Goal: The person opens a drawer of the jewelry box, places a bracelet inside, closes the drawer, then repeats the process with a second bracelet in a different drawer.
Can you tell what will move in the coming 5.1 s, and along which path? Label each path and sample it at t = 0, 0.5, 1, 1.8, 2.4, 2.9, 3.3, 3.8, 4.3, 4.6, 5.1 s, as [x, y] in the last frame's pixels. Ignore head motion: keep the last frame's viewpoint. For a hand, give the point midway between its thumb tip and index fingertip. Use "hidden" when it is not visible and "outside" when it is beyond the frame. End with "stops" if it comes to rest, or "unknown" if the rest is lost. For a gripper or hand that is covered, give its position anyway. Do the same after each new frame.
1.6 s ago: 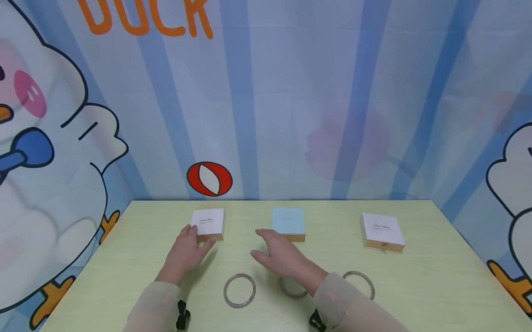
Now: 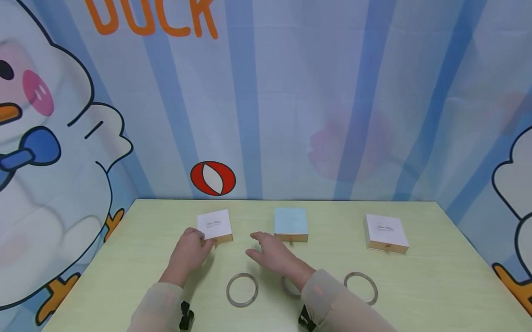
white jewelry box with sliding drawer: [214, 227] [215, 227] [215, 227] [216, 228] [217, 229] [219, 232] [221, 235] stops
left hand: [212, 235] [209, 232] [204, 227] [204, 230] [205, 231] [205, 233] [209, 235] [212, 239] [212, 236] [214, 233] [213, 231]
right hand: [250, 237] [245, 237] [242, 235] [237, 228] [237, 227] [240, 230] [242, 231] [242, 231] [240, 239] [235, 246] [231, 247]

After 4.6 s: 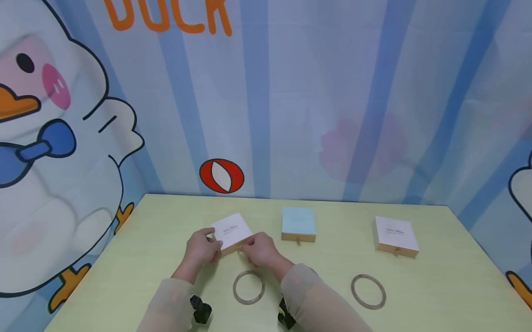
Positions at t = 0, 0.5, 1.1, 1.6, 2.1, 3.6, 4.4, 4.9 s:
right hand: [242, 243] [239, 244] [242, 247] [243, 249] [244, 251] [248, 253] stops

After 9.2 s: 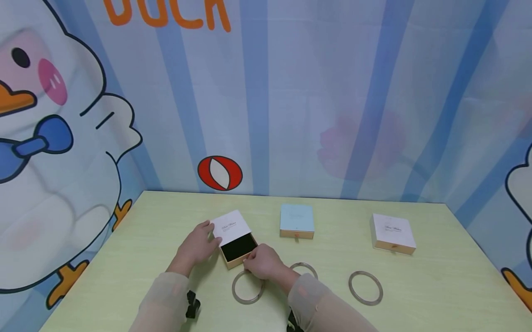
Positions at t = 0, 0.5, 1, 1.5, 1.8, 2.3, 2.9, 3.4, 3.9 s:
right hand: [248, 260] [248, 261] [248, 261] [250, 262] [249, 263] [250, 264] [249, 269] stops

